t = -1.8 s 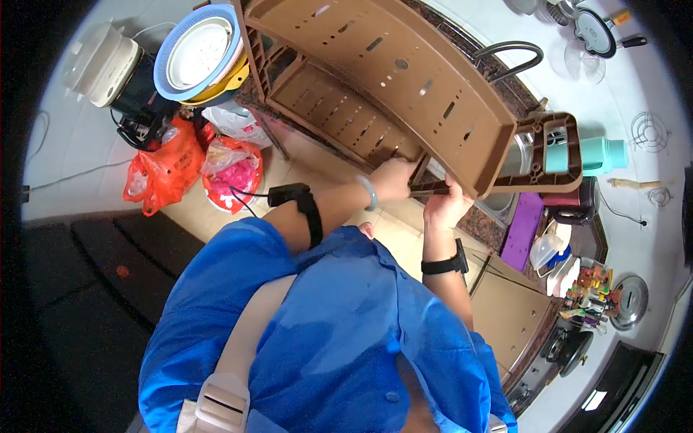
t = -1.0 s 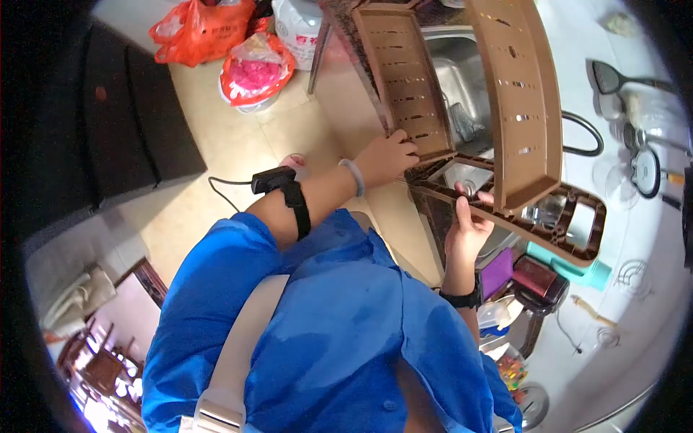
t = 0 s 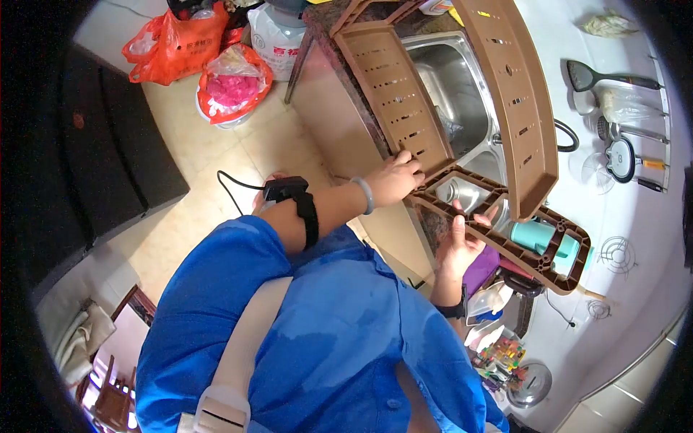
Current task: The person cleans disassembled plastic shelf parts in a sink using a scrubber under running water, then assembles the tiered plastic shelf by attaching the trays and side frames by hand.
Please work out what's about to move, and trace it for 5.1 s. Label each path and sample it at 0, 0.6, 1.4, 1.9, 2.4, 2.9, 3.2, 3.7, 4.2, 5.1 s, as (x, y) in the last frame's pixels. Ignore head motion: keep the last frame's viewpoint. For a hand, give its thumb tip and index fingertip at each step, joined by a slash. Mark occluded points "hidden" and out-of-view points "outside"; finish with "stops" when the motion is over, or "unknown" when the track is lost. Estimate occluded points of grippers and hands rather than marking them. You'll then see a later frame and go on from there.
brown two-tier plastic shelf: (487, 135) (490, 132) (479, 121) (461, 106) (459, 111) (461, 90) (472, 72) (509, 59) (528, 59) (506, 49)
left hand: (411, 185)/(420, 176) (409, 186)/(416, 180) (407, 195)/(405, 181) (379, 193)/(388, 172) (385, 192)/(392, 170) (463, 178)/(491, 146) (498, 160)/(500, 167) (506, 127)/(517, 126) (520, 129)/(533, 116) (523, 128)/(528, 127)
right hand: (457, 219)/(475, 219) (451, 211)/(469, 210) (454, 209)/(477, 193) (431, 174)/(428, 154) (440, 178)/(438, 159) (505, 225)/(531, 199) (510, 214)/(558, 220) (552, 227)/(562, 214) (598, 208)/(589, 169) (595, 203)/(587, 163)

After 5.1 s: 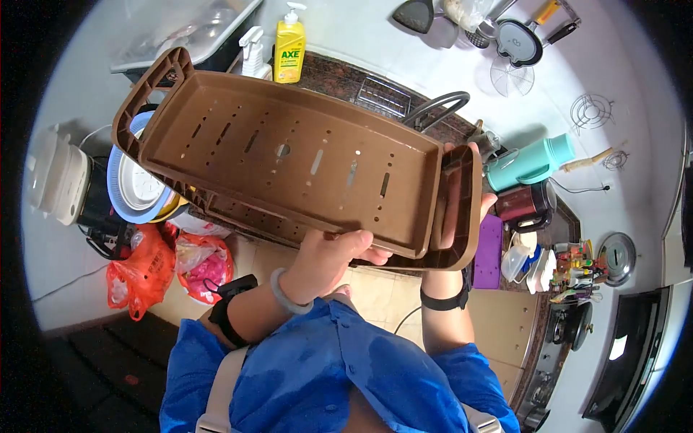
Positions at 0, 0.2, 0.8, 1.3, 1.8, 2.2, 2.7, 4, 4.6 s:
brown two-tier plastic shelf: (298, 173) (297, 171) (298, 175) (303, 175) (303, 176) (294, 175) (296, 200) (438, 220) (317, 148)
left hand: (366, 237)/(376, 216) (364, 246)/(373, 226) (362, 242)/(371, 221) (367, 246)/(376, 224) (368, 249)/(379, 228) (360, 246)/(374, 235) (396, 307)/(348, 263) (121, 424)/(47, 262) (179, 98)/(174, 71)
right hand: (503, 195)/(472, 149) (498, 192)/(475, 147) (500, 199)/(477, 151) (505, 201)/(478, 153) (507, 204)/(478, 154) (502, 196)/(470, 150) (445, 205)/(420, 151) (563, 82)/(514, 94) (472, 82)/(432, 75)

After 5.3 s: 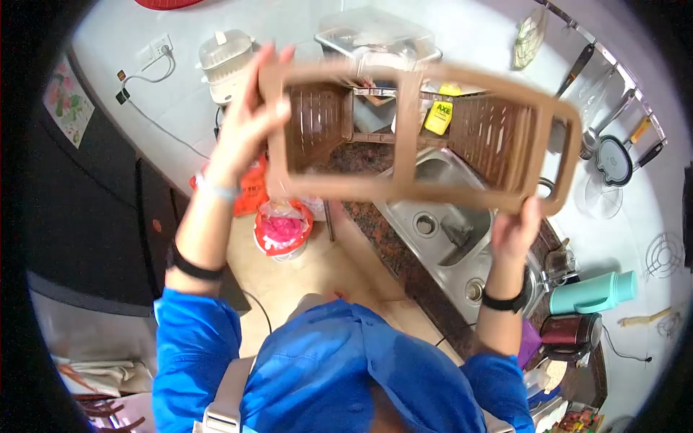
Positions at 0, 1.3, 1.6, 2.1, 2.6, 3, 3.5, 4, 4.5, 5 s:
brown two-tier plastic shelf: (406, 130) (410, 176) (407, 197) (445, 182) (453, 226) (458, 227) (458, 231) (454, 239) (440, 235) (438, 232)
left hand: (293, 105)/(273, 46) (376, 107)/(368, 90) (366, 124)/(367, 112) (324, 161)/(319, 146) (350, 138)/(369, 130) (388, 110)/(417, 125) (385, 120)/(415, 131) (340, 244)/(345, 221) (362, 240)/(368, 227) (365, 221)/(355, 215)
right hand: (536, 197)/(527, 172) (455, 234)/(483, 239) (451, 262)/(486, 259) (533, 263)/(567, 274) (538, 303)/(547, 290) (544, 298)/(556, 284) (561, 295)/(576, 286) (477, 311)/(497, 310) (456, 311)/(464, 312) (450, 309)/(456, 321)

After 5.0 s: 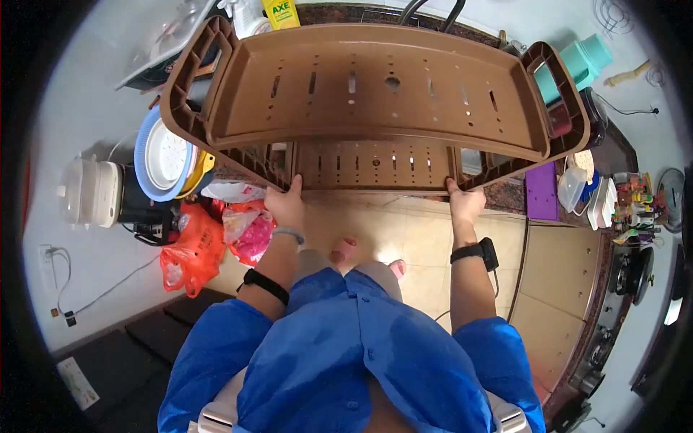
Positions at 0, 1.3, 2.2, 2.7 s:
brown two-tier plastic shelf: (374, 119) (401, 131) (356, 121) (348, 140)
left hand: (298, 177)/(285, 181) (279, 176)/(273, 172) (420, 229)/(407, 196) (408, 254)/(398, 238)
right hand: (451, 179)/(466, 185) (302, 144)/(298, 131) (496, 158)/(485, 159) (440, 197)/(424, 184)

